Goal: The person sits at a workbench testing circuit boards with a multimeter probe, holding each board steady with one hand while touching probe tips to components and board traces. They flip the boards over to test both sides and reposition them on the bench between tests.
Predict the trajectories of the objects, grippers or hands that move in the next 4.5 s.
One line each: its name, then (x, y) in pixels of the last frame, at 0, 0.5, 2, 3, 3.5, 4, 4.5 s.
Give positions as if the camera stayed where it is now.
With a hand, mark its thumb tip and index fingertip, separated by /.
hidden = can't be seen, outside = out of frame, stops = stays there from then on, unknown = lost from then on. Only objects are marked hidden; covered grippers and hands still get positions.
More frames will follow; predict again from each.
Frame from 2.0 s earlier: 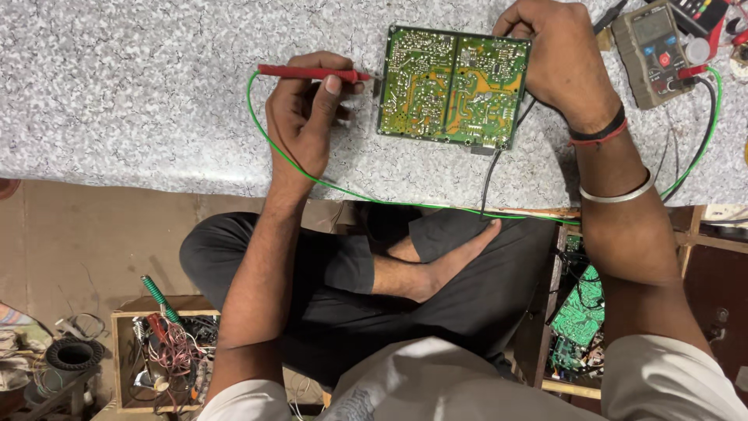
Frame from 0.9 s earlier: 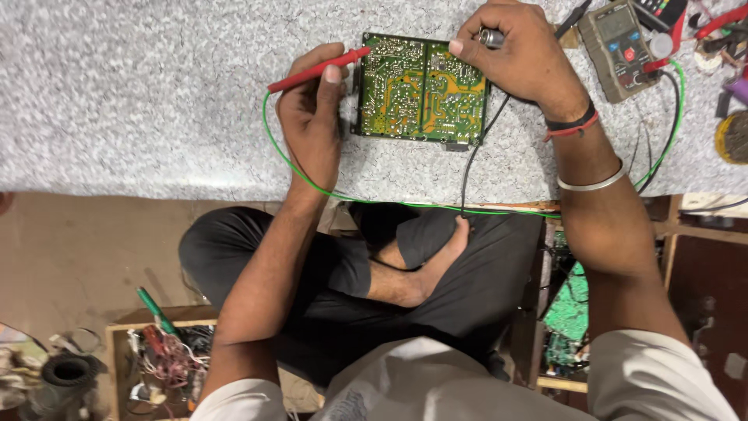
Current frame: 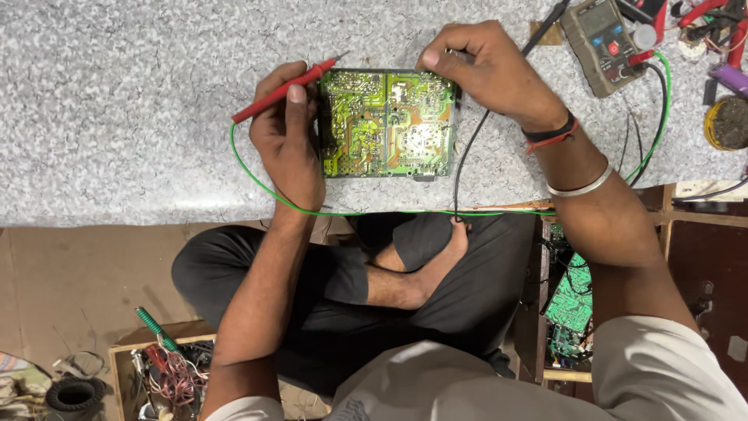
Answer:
red multimeter probe with green lead: (288, 89) (302, 102) (305, 104) stops
small silver metal cylinder: (454, 61) (449, 69) (443, 64) (445, 63) (440, 64) (436, 67) (432, 70)
left hand: (295, 89)/(302, 68) (312, 104)/(319, 85) (318, 105)/(323, 88) (320, 106)/(323, 89) (320, 106)/(324, 91) (324, 105)/(326, 87) (326, 104)/(329, 88)
right hand: (427, 64)/(427, 65) (411, 83)/(422, 76) (413, 76)/(422, 73) (415, 70)/(422, 63) (411, 72)/(417, 65) (412, 57)/(409, 55) (401, 89)/(412, 79)

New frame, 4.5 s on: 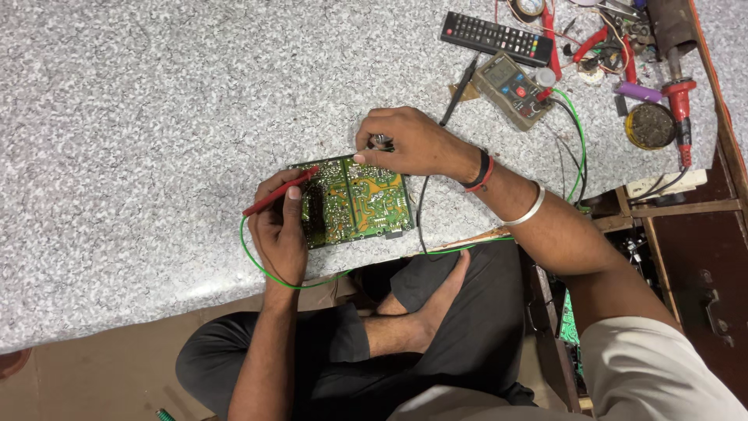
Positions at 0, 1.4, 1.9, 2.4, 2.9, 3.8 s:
right hand: (357, 162)/(366, 151) (366, 158)/(355, 139) (367, 160)/(357, 143) (369, 160)/(357, 145) (370, 160)/(358, 145) (382, 147)/(368, 137)

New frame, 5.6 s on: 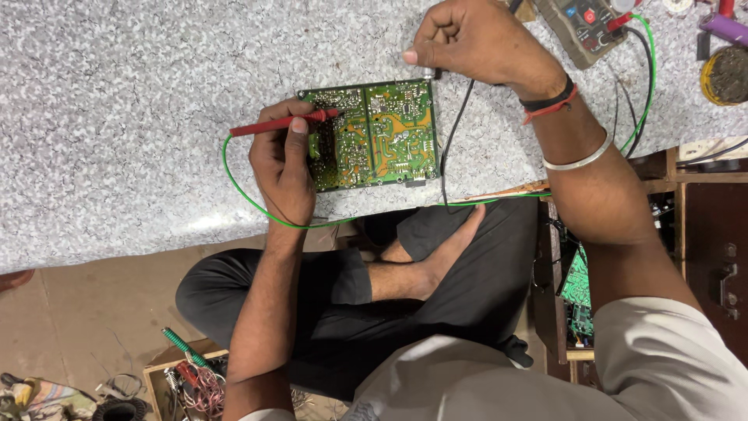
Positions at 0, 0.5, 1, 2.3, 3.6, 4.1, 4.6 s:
small silver metal cylinder: (434, 70) (429, 51) (429, 47) (426, 43) (428, 49) (432, 49) (429, 36)
right hand: (407, 57)/(423, 59) (416, 60)/(418, 56) (409, 66)/(422, 65) (406, 64)/(412, 56) (411, 67)/(413, 60) (412, 76)/(434, 69) (404, 62)/(429, 55)

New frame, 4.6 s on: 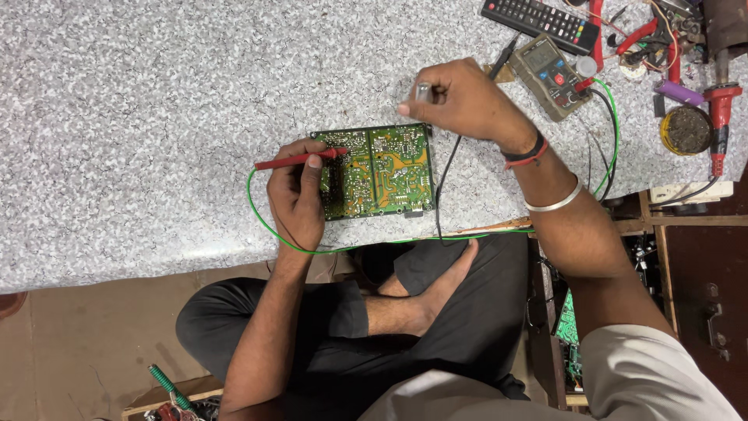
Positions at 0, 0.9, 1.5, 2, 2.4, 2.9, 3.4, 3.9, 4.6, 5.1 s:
red multimeter probe with green lead: (302, 159) (339, 176) (343, 182) (343, 181) (339, 181) stops
small silver metal cylinder: (424, 92) (388, 150) (385, 162) (382, 163) stops
left hand: (315, 157)/(320, 146) (360, 176)/(354, 154) (366, 184)/(358, 165) (362, 179)/(356, 161) (356, 174)/(352, 161) stops
right hand: (402, 113)/(425, 108) (376, 175)/(373, 146) (379, 190)/(377, 157) (376, 188)/(374, 155) (373, 184)/(372, 154) stops

